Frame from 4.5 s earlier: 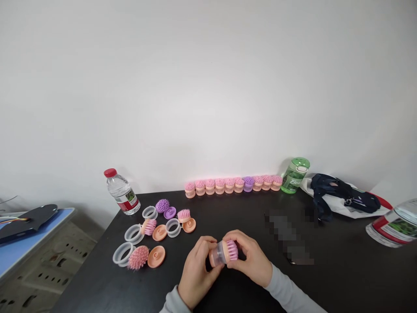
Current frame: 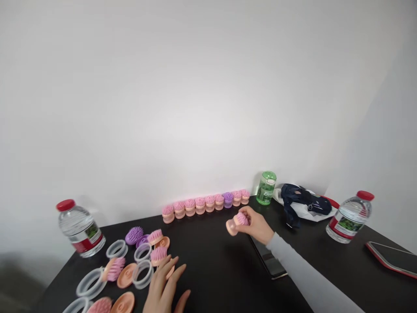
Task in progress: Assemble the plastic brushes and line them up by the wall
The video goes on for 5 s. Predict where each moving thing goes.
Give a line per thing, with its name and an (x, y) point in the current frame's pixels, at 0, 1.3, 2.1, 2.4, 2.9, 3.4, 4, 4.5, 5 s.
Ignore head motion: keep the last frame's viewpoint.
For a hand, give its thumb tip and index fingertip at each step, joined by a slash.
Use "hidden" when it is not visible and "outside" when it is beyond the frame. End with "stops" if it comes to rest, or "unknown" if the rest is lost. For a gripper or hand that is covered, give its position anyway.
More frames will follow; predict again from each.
pink bristle brush head: (242, 219) (198, 259) (199, 259) (199, 257) (200, 260) (200, 265) (200, 263) (198, 260) (195, 255)
clear plastic brush body: (235, 224) (186, 269) (185, 267) (186, 266) (187, 267) (184, 274) (160, 259) (179, 258) hidden
peach brush cap: (231, 228) (176, 276) hidden hidden hidden (174, 281) (162, 264) (191, 255) (205, 255)
left hand: (186, 287)/(188, 269) (183, 278)/(185, 266) (180, 276)/(186, 269) (182, 275)/(188, 271) (182, 277)/(189, 272) (178, 288)/(184, 271) (170, 260)/(164, 240) (190, 264)/(183, 244) unknown
right hand: (235, 227)/(237, 215) (194, 279)/(191, 245) (190, 284)/(191, 246) (192, 277)/(192, 244) (194, 285)/(192, 250) (192, 289)/(191, 261) (204, 273)/(194, 257) (186, 274)/(183, 248) (210, 252)/(197, 250)

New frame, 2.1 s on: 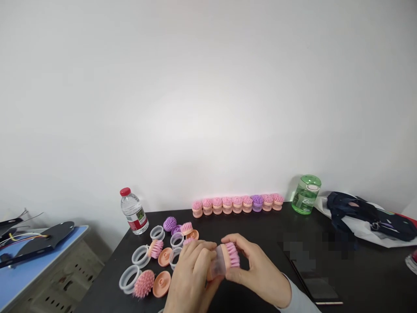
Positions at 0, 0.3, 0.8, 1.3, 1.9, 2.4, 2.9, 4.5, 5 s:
pink bristle brush head: (231, 256) (230, 254) (231, 256) (231, 262) (228, 259) (227, 256) (226, 251) (189, 262) (188, 261)
clear plastic brush body: (218, 260) (219, 258) (219, 260) (217, 266) (195, 247) (211, 250) hidden hidden hidden
peach brush cap: hidden hidden hidden (207, 270) (197, 252) (223, 250) (236, 254) (206, 263) (206, 263)
clear plastic brush body: (278, 203) (278, 203) (278, 203) (278, 203) (278, 203) (278, 203) (278, 203) (278, 203) (270, 212)
peach brush cap: (277, 207) (277, 207) (277, 207) (277, 207) (277, 207) (277, 207) (277, 207) (277, 207) (268, 215)
left hand: (211, 267)/(218, 262) (213, 266)/(219, 264) (213, 268)/(220, 265) (209, 277)/(215, 263) (203, 250)/(197, 231) (220, 258)/(213, 238) unknown
right hand: (221, 277)/(221, 241) (223, 271)/(222, 240) (225, 279)/(222, 246) (223, 282)/(222, 255) (232, 270)/(222, 253) (217, 267)/(214, 241) (240, 252)/(229, 246) (233, 250)/(227, 233) (272, 196)/(273, 192)

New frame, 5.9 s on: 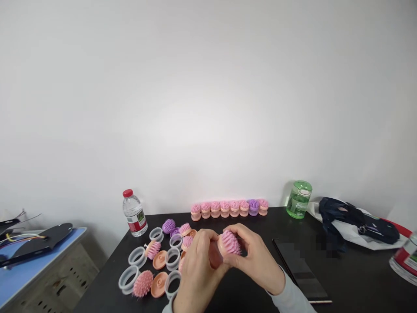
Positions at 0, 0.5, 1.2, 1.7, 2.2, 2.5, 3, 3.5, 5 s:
pink bristle brush head: (229, 243) (231, 244) (233, 252) (234, 251) (233, 256) (245, 235) (229, 245) (230, 250) (230, 250)
clear plastic brush body: (219, 250) (220, 243) hidden hidden (218, 260) (208, 234) (210, 232) (224, 238) (200, 300)
peach brush cap: (214, 254) hidden hidden hidden (209, 262) (217, 240) (218, 233) (232, 239) (247, 253)
left hand: (224, 257)/(220, 244) (225, 266)/(220, 257) (220, 260)/(227, 262) (221, 259)/(227, 264) (219, 290)/(212, 265) (210, 255)/(204, 227) (212, 248)/(210, 232) (220, 262)/(216, 238) outside/(208, 296)
right hand: (221, 257)/(223, 238) (223, 281)/(221, 237) (226, 279)/(222, 245) (223, 277)/(222, 247) (236, 265)/(225, 273) (242, 248)/(234, 229) (224, 255)/(221, 234) (225, 253)/(220, 252) (249, 268)/(240, 247)

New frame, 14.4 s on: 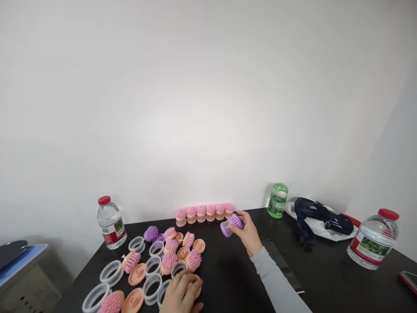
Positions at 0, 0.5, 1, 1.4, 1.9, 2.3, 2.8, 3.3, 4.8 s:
purple bristle brush head: (235, 223) (215, 248) (217, 252) (218, 254) (219, 254) (221, 257) (220, 272) (215, 263) (218, 257)
clear plastic brush body: (229, 227) (204, 256) (206, 259) (208, 258) (209, 259) (211, 261) (198, 279) (183, 249) (203, 259)
purple brush cap: (225, 230) (196, 262) hidden hidden hidden hidden (186, 282) (194, 248) (212, 263)
right hand: (229, 223)/(233, 212) (211, 256)/(207, 239) (211, 273)/(208, 244) (214, 267)/(212, 236) (213, 274)/(212, 239) (214, 274)/(213, 250) (226, 276)/(213, 288) (219, 276)/(212, 257) (217, 264)/(209, 268)

